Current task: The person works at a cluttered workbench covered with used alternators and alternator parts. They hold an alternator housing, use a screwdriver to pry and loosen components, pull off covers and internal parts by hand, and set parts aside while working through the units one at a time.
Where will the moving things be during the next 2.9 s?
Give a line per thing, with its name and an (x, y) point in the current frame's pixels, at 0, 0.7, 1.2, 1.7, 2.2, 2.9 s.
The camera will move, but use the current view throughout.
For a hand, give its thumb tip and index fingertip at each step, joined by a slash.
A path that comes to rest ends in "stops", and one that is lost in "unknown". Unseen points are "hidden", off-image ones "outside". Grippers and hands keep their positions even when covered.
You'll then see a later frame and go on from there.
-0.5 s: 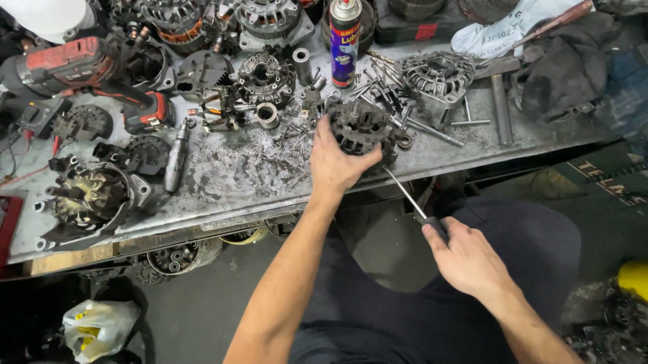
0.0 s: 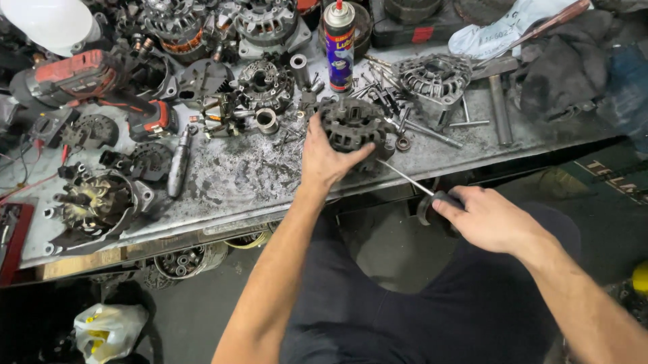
dark grimy alternator: (352, 129) (357, 127) (357, 133) (356, 139) (369, 137) (375, 135)
long black-handled screwdriver: (425, 190) (422, 198) (444, 181) (469, 190) (448, 230) (453, 197)
left hand: (375, 149)/(326, 112) (381, 142)/(328, 119) (384, 147)/(325, 129) (328, 146)/(315, 95) (354, 162)/(336, 110) (390, 171)/(336, 114)
right hand: (438, 202)/(450, 204) (427, 219)/(441, 218) (461, 196)/(478, 190) (497, 215)/(501, 199) (470, 254)/(466, 244) (466, 216)/(492, 222)

